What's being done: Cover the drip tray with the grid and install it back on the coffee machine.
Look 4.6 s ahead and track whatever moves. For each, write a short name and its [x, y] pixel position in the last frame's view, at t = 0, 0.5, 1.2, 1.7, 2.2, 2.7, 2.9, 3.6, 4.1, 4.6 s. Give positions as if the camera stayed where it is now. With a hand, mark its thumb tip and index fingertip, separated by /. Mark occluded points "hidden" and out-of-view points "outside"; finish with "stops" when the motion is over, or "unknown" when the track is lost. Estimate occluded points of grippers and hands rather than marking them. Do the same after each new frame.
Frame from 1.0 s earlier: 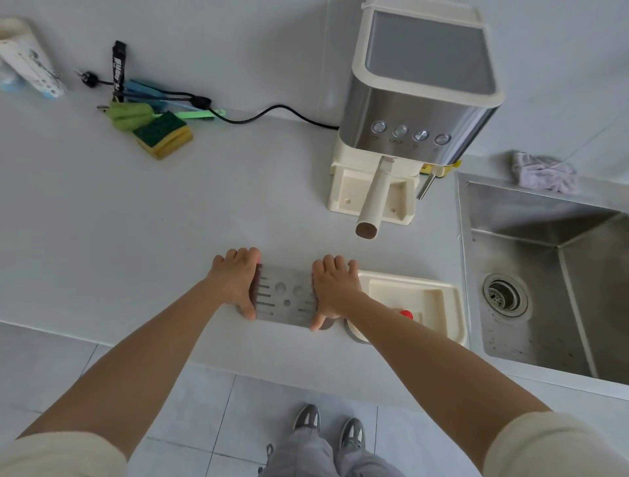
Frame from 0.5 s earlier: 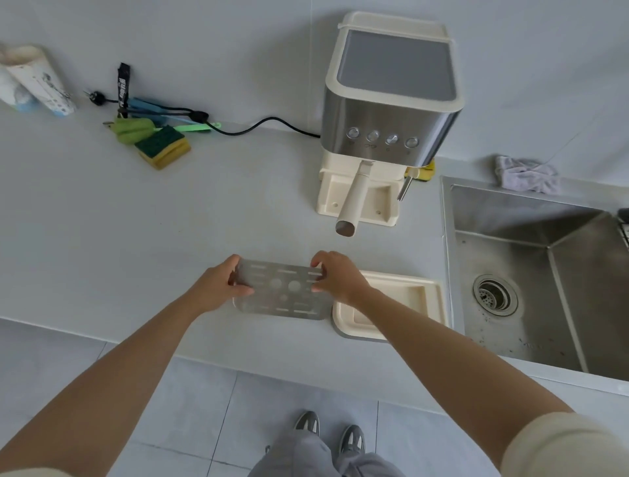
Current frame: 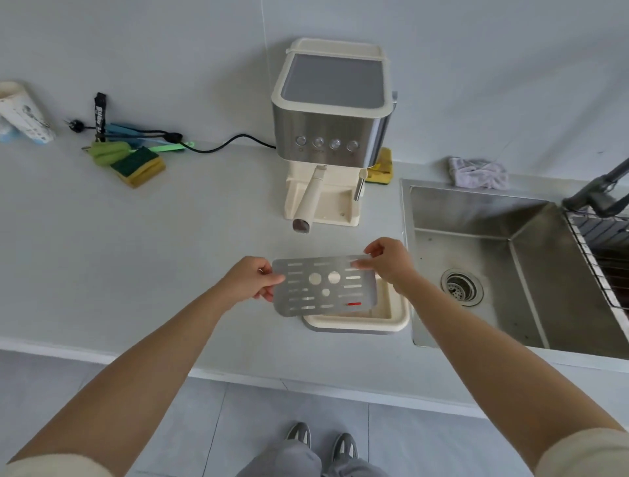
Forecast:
slotted metal grid: [325, 285] [353, 298] [354, 297] [355, 297] [354, 296] [332, 252] [318, 232] [321, 214] [323, 203] [324, 202]
cream plastic drip tray: [357, 306] [357, 306] [357, 306] [353, 300] [351, 299] [330, 256] [318, 237] [321, 220] [324, 210] [324, 209]
left hand: [281, 276]/[270, 281] [314, 285]/[303, 288] [316, 285]/[301, 283] [333, 335]/[316, 284] [328, 332]/[310, 293] [306, 286]/[291, 254] [293, 264]/[275, 234] [295, 237]/[281, 214] [297, 222]/[282, 200] [296, 222]/[282, 199]
right hand: [350, 264]/[364, 254] [378, 279]/[393, 265] [382, 276]/[396, 261] [373, 329]/[392, 277] [379, 334]/[396, 285] [355, 285]/[368, 245] [337, 264]/[351, 227] [335, 242]/[352, 210] [339, 231]/[356, 200] [340, 231]/[363, 196]

